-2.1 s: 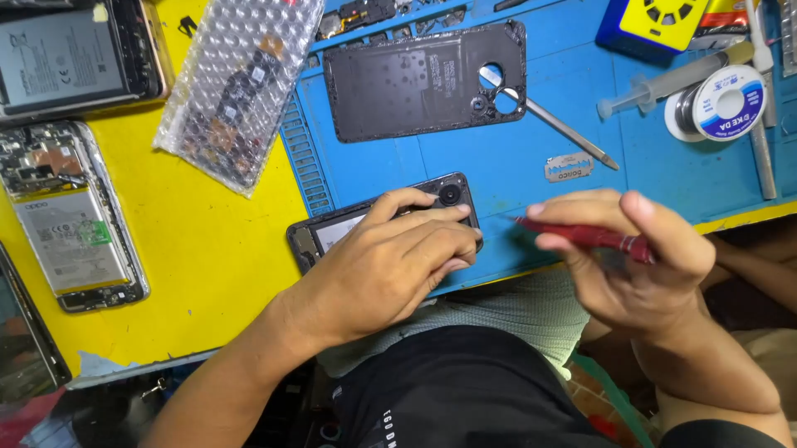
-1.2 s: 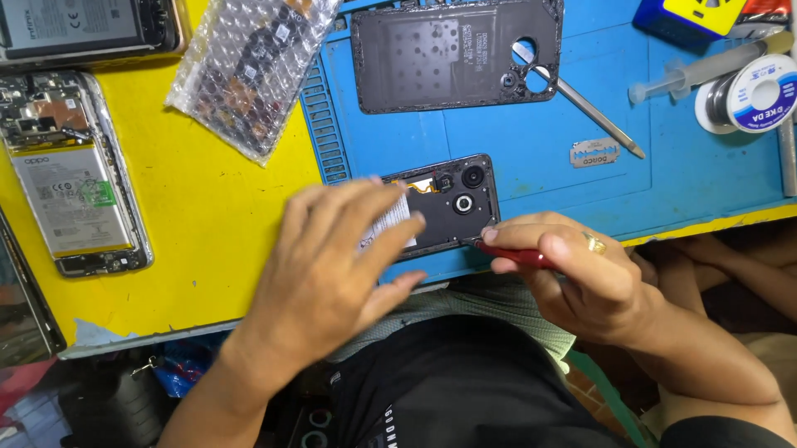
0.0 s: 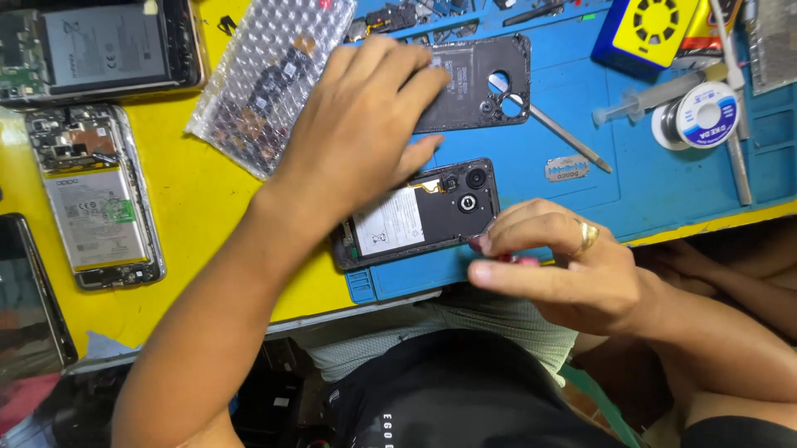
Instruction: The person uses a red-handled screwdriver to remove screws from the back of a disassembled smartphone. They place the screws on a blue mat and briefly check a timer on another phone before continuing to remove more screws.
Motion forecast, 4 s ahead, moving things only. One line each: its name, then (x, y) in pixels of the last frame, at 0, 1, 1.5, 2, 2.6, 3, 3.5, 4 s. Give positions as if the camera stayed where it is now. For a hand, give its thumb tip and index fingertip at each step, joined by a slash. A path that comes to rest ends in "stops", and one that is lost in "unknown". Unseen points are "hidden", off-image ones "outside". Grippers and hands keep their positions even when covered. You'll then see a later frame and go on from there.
red-handled screwdriver: (501, 255) (577, 178) (613, 141) (512, 240) (478, 241) (498, 245) (504, 252) (495, 248)
black phone back cover: (443, 86) (435, 111) stops
metal scalpel: (552, 124) (596, 97) stops
left hand: (436, 145)/(438, 80) (434, 164)/(438, 76) (472, 54)/(469, 54) (434, 33)/(427, 38) (453, 240)/(442, 228) (452, 228)/(440, 236) (458, 224)/(452, 244) (466, 224)/(454, 250)
right hand: (519, 266)/(472, 268) (666, 92)/(648, 61) (576, 151)/(637, 97) (520, 246)/(546, 225) (490, 288)/(489, 253) (508, 264)/(503, 253) (515, 267)/(519, 258) (535, 270)/(526, 267)

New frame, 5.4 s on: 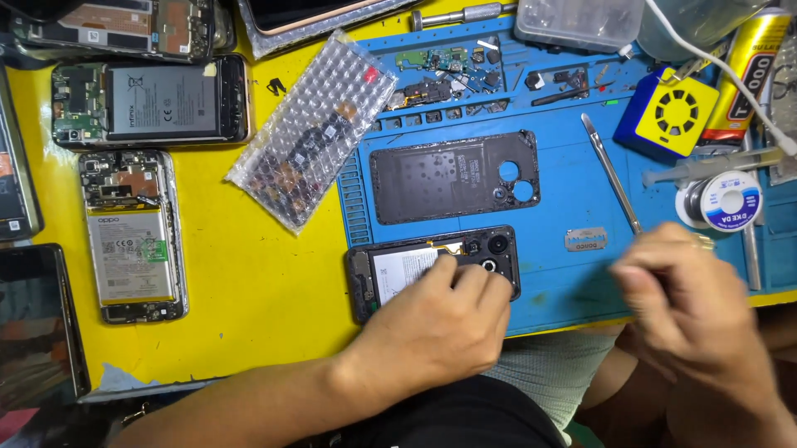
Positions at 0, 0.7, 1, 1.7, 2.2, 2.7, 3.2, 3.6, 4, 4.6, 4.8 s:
red-handled screwdriver: hidden (647, 249) (531, 243) (492, 242) (502, 245) (488, 237) (511, 252) (502, 242) (571, 208) (562, 229) (557, 227)
left hand: (497, 300)/(481, 313) (423, 175)/(418, 186) (459, 233)/(458, 225) (455, 233)/(456, 234) (461, 233)/(454, 231) (461, 231)/(450, 233) (458, 226)/(451, 238) (461, 223)/(455, 242) (484, 232)/(477, 242) (418, 176)/(403, 186) (422, 176)/(406, 187)
right hand: (630, 270)/(629, 282) (625, 251)/(704, 215) (530, 246)/(570, 215) (502, 247)/(495, 236) (494, 273)/(495, 253) (502, 280)/(503, 232) (522, 266)/(507, 253) (513, 284)/(517, 238) (580, 204)/(600, 176) (547, 240)/(596, 184) (545, 236)/(589, 188)

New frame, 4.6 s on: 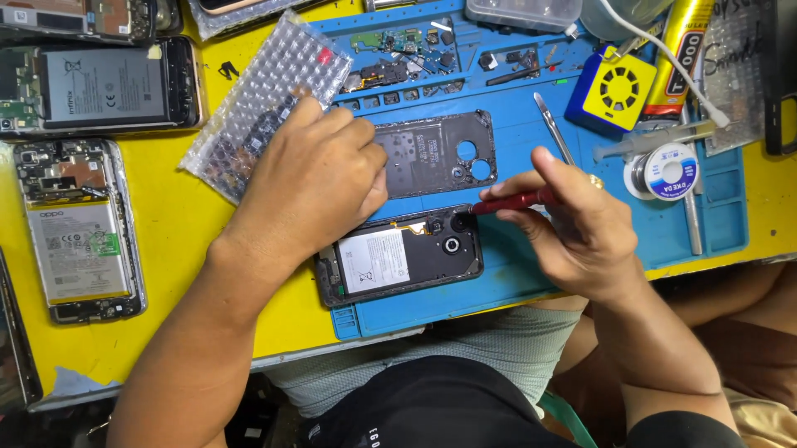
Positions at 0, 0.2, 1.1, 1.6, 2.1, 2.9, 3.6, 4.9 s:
red-handled screwdriver: (516, 202) (511, 200) (472, 202) (471, 206) (494, 204) (535, 214) (494, 214) (507, 206)
left hand: (378, 158)/(365, 169) (383, 158)/(367, 169) (433, 210)/(419, 212) (435, 212)/(422, 209) (445, 214)/(434, 205) (455, 207)/(446, 219) (389, 178)/(383, 176) (416, 197)/(405, 191)
right hand: (504, 214)/(542, 154) (503, 210)/(536, 159) (492, 198)/(482, 170) (491, 210)/(492, 182) (499, 206)/(498, 170) (526, 219)/(562, 189) (517, 216)/(505, 199) (504, 245)/(513, 190)

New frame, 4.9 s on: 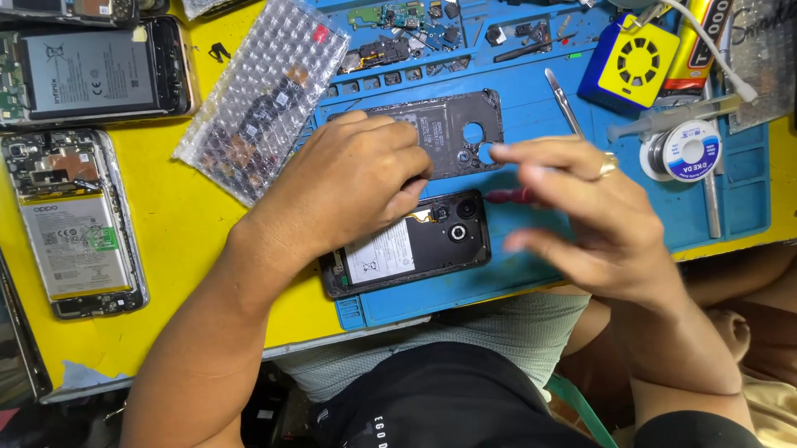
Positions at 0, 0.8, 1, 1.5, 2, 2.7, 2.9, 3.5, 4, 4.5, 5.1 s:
red-handled screwdriver: (518, 197) (584, 204) (597, 222) (544, 233) (514, 226) (505, 225) (516, 217) (515, 233) (510, 241) (476, 241) (457, 243)
left hand: (421, 187)/(409, 180) (492, 187)/(476, 204) (518, 195)/(495, 214) (473, 185)/(476, 186) (397, 184)/(398, 179) (401, 189)/(396, 181) (397, 180)/(391, 179) (397, 173)/(392, 176) (427, 217)/(422, 206) (426, 219)/(417, 209) (427, 211)/(424, 201)
right hand: (514, 236)/(525, 179) (574, 210)/(629, 175) (582, 231)/(648, 193) (549, 237)/(589, 220) (527, 233)/(528, 219) (513, 258)/(521, 214) (511, 248)/(527, 203) (524, 246)/(535, 218) (525, 237)/(542, 208) (475, 256)/(492, 231) (463, 287)/(464, 233)

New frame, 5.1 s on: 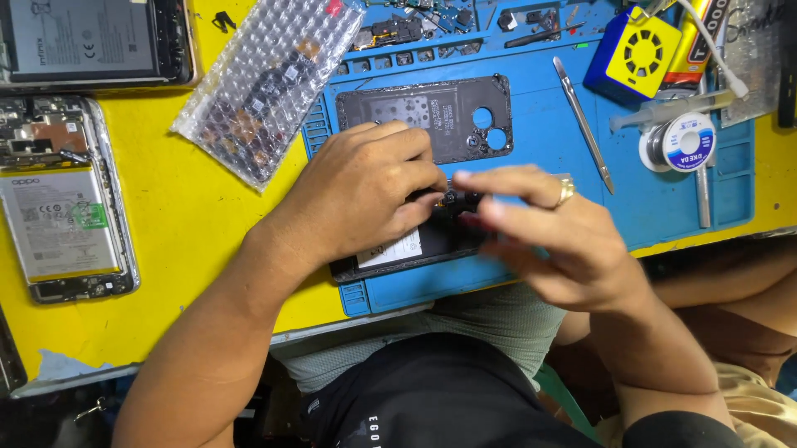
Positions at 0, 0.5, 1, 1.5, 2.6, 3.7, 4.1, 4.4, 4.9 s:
red-handled screwdriver: (478, 220) (492, 212) (513, 230) (531, 222) (526, 244) (514, 232) (537, 231) (560, 237) (556, 240)
left hand: (438, 193)/(436, 183) (438, 202)/(428, 192) (447, 209)/(435, 220) (458, 212)/(450, 232) (394, 119)/(382, 124) (479, 218)/(463, 221) (480, 207)/(466, 231) (487, 202)/(474, 232) (443, 158)/(446, 163)
right hand: (481, 266)/(489, 207) (498, 235)/(489, 206) (502, 251)/(510, 222) (532, 222)/(562, 210) (503, 262)/(517, 250) (517, 279)/(534, 237) (546, 249)/(572, 223) (562, 238)/(599, 225) (566, 241)/(603, 220)

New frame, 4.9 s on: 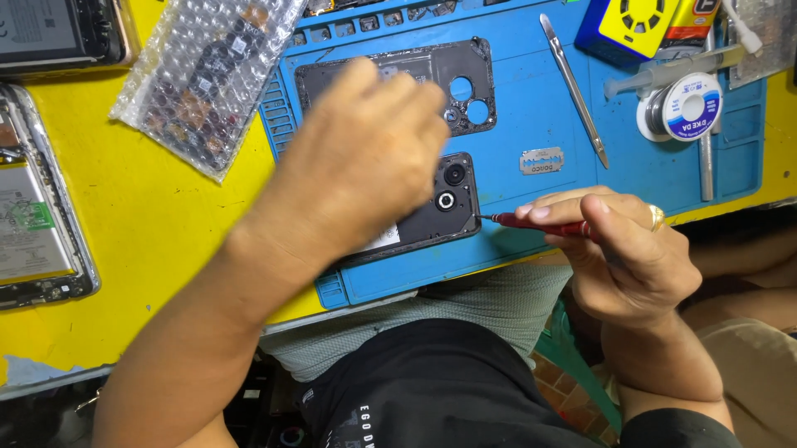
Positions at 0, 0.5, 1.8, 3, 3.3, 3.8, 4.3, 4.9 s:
red-handled screwdriver: (540, 225) (515, 226) (513, 225) (574, 227) (540, 241) (502, 250) (512, 261) (532, 262)
left hand: (418, 137)/(421, 143) (358, 96)/(348, 101) (470, 201)/(454, 218) (467, 180)/(454, 190) (363, 104)/(353, 100) (354, 92)/(337, 94) (405, 139)/(393, 125) (461, 217)/(446, 233)
right hand: (553, 225)/(591, 203) (528, 244)/(532, 226) (519, 272)/(533, 226) (564, 235)/(640, 206) (528, 246)/(581, 214) (531, 258)/(506, 257) (518, 274)/(508, 276) (538, 288)/(518, 280)

